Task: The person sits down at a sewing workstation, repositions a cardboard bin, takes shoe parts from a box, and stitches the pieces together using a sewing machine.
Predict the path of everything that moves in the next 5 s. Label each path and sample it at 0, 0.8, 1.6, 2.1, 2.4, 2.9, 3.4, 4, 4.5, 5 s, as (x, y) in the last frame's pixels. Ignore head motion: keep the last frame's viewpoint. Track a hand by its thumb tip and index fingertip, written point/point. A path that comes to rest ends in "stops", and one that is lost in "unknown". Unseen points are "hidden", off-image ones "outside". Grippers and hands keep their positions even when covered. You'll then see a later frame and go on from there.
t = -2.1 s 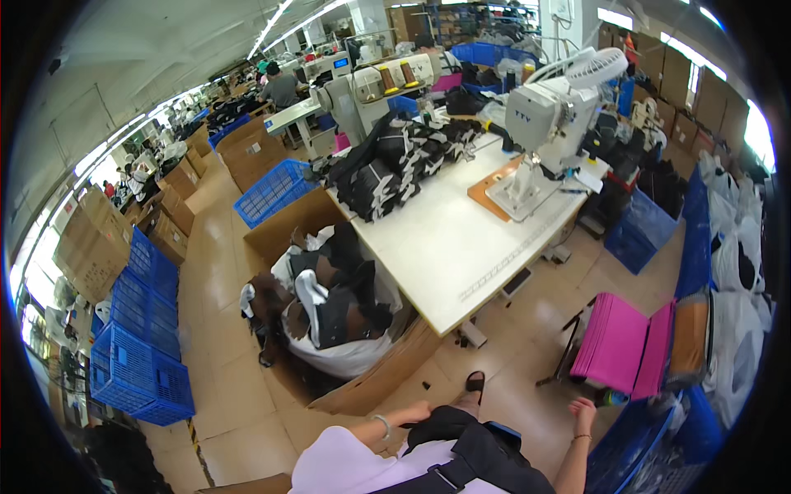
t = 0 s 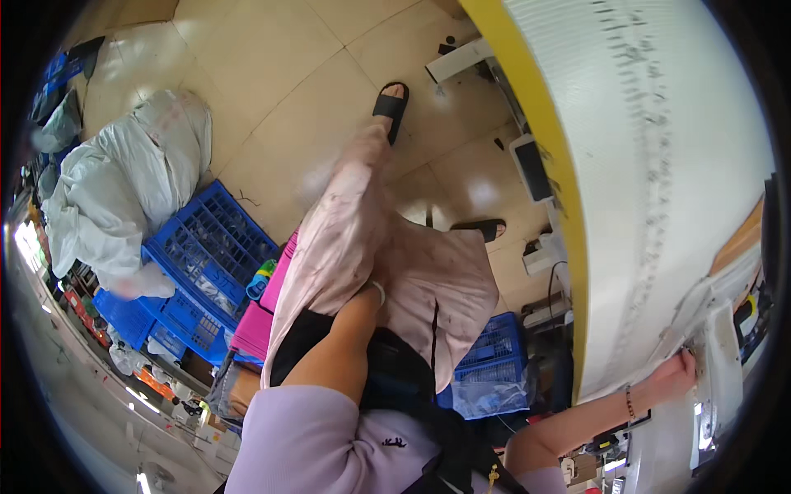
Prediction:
chair with pink seat: (269, 303) (329, 268) (289, 319) stops
left hand: (464, 320)/(463, 312) (542, 246)/(541, 238) (319, 203)/(322, 210) (201, 234)/(212, 231) (153, 155)/(161, 155) unknown
right hand: (685, 352)/(693, 344) (675, 333)/(685, 330) (756, 214)/(761, 210) unknown

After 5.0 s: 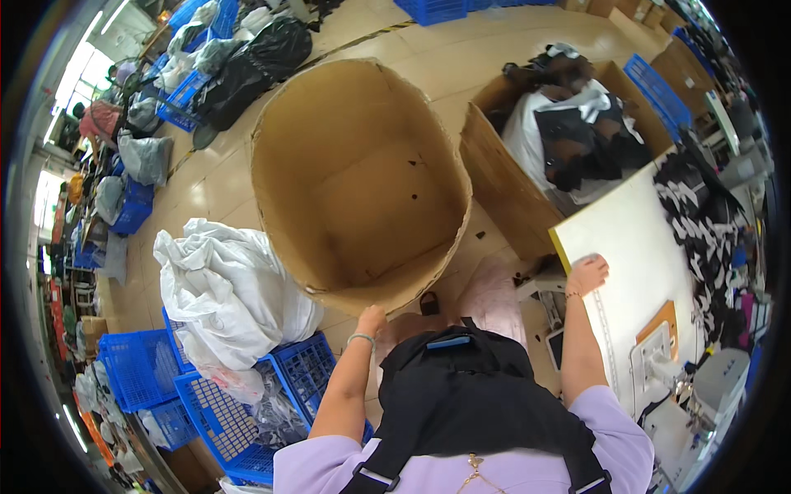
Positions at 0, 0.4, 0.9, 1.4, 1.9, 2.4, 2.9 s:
large empty rounded cardboard bin: (361, 188) (380, 230) (387, 243) (399, 197) stops
black and brown shoe upper with white lining: (550, 68) (550, 68) (550, 68) (550, 68) (550, 68) (550, 63) (652, 23)
left hand: (382, 321)/(380, 319) (396, 373)/(392, 368) (406, 378)/(398, 376) (512, 177)/(508, 174) (579, 78)/(565, 72) (559, 75)/(555, 77) (649, 14)/(646, 10)
right hand: (592, 262)/(597, 258) (586, 267)/(591, 259) (587, 298)/(589, 287) (596, 283)/(597, 277) (607, 258)/(609, 257) stops

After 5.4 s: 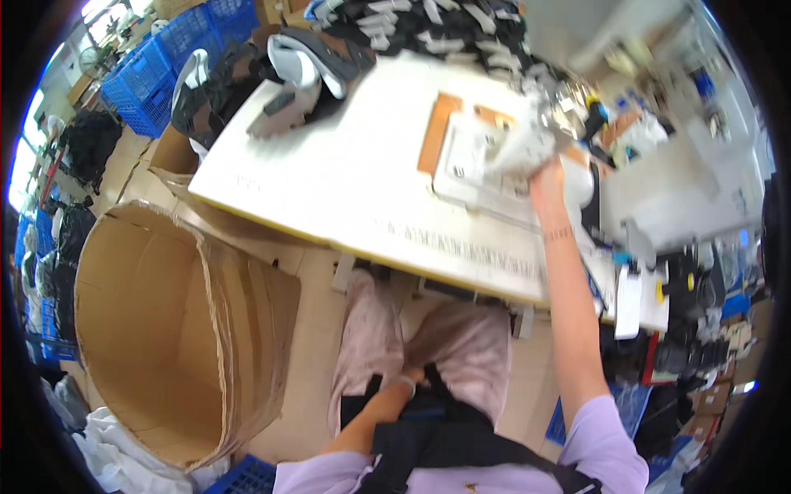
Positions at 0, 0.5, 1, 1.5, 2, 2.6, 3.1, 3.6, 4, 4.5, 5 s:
black and brown shoe upper with white lining: (309, 77) (309, 77) (309, 77) (309, 77) (325, 80) (344, 115) (330, 121) (339, 133) (348, 138) (346, 138) (348, 59)
left hand: (431, 344)/(430, 338) (491, 231)/(490, 229) (482, 266)/(483, 262) (445, 304)/(451, 299) (318, 63)/(300, 39) (280, 145)/(279, 93) (277, 147)/(272, 101) (262, 154)/(252, 111) (349, 189)/(331, 145) (383, 219)/(383, 177) (345, 53)/(324, 31)
right hand: (552, 152)/(539, 146) (554, 166)/(543, 160) (563, 183)/(556, 172) (546, 161)/(535, 167) (537, 162)/(523, 167) (414, 155)/(415, 119) (378, 120)/(392, 91) (395, 163)/(415, 150) (406, 140)/(416, 137) (380, 188)/(375, 174) (357, 155)/(356, 120)

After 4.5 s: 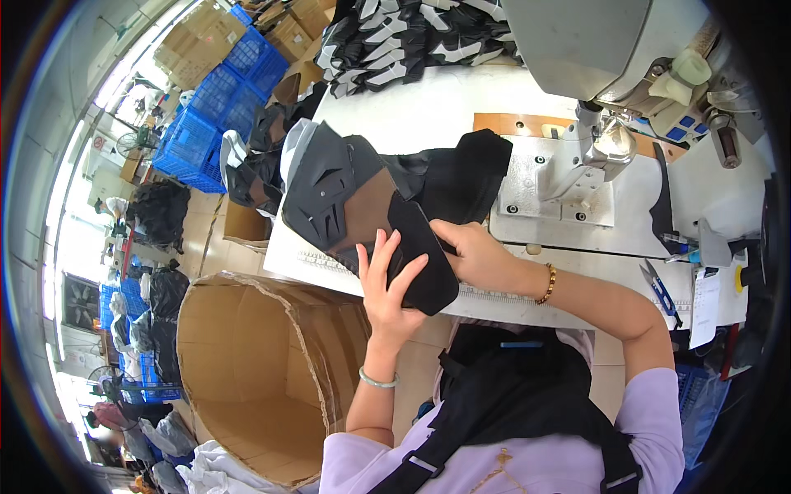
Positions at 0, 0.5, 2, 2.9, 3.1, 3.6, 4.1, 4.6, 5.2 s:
black and brown shoe upper with white lining: (383, 207) (343, 154) (382, 196) (392, 126) (401, 127) (414, 121) (477, 140) (492, 136) (511, 141)
left hand: (437, 285)/(423, 255) (332, 162)/(302, 140) (447, 313)/(431, 290) (389, 166)/(398, 148) (391, 174)/(398, 155) (411, 179)/(414, 154) (498, 137)/(494, 116) (482, 113)/(501, 110) (495, 113)/(511, 115)
right hand: (426, 259)/(420, 242) (384, 257)/(373, 222) (376, 220)/(401, 221) (497, 231)/(498, 230) (606, 240)/(598, 246) (614, 136)/(607, 135) (566, 109)/(569, 101) (601, 116)/(604, 113) (620, 129)/(618, 113)

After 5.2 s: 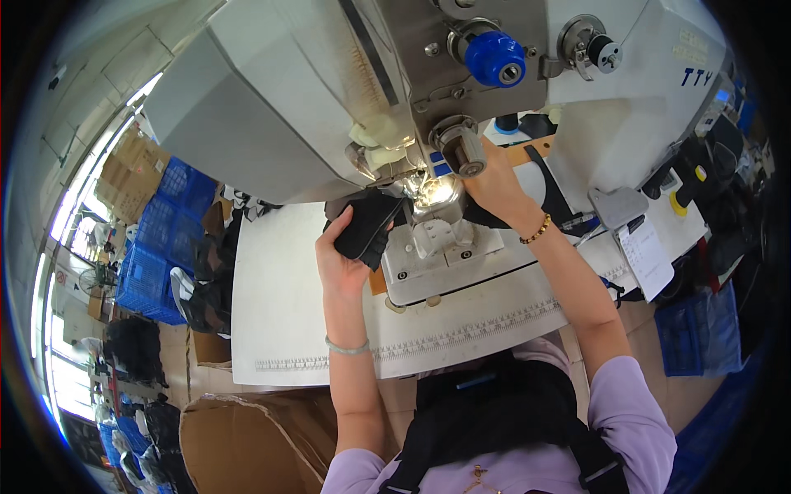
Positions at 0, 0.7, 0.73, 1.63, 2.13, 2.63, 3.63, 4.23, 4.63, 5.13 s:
black and brown shoe upper with white lining: (368, 225) (380, 238) (381, 237) (386, 232) (391, 239) (383, 235) (392, 243) stops
left hand: (346, 209)/(363, 203) (365, 249)/(376, 233) (367, 252)/(378, 235) (368, 245)/(381, 229) (412, 289)/(431, 302) (324, 153)/(323, 143) (299, 180)/(300, 169) (306, 178)/(308, 169) (306, 186)/(306, 176) (301, 189)/(304, 183)

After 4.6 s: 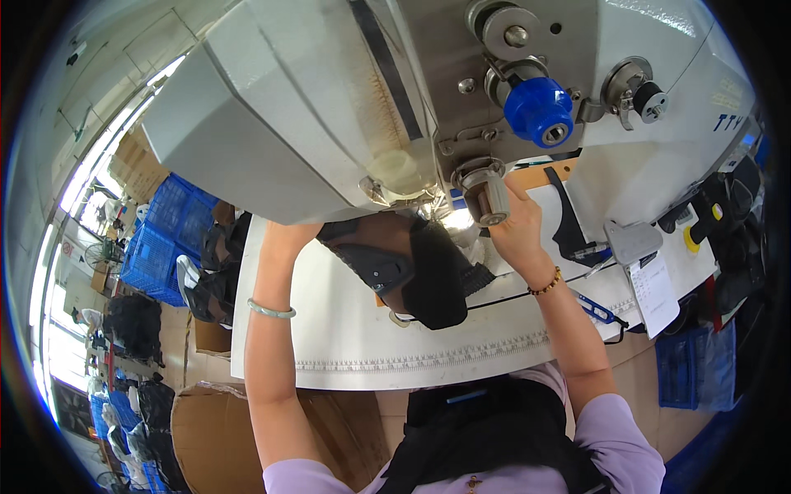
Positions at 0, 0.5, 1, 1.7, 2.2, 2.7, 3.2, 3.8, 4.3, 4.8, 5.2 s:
left hand: (319, 193)/(319, 183) (314, 196)/(317, 190) (435, 320)/(427, 285) (398, 314)/(394, 269) (427, 319)/(420, 277) (442, 318)/(430, 278) (417, 314)/(438, 274) (426, 318)/(444, 272) (429, 322)/(444, 276) (441, 307)/(443, 261) (437, 306)/(435, 260)
right hand: (484, 197)/(475, 191) (484, 196)/(474, 191) (495, 239)/(492, 219) (444, 274)/(454, 278) (442, 282)/(453, 284) (450, 281)/(455, 288) (478, 182)/(477, 206) (468, 180)/(462, 192) (473, 191)/(475, 207) (472, 184)/(469, 199) (471, 185)/(468, 201)

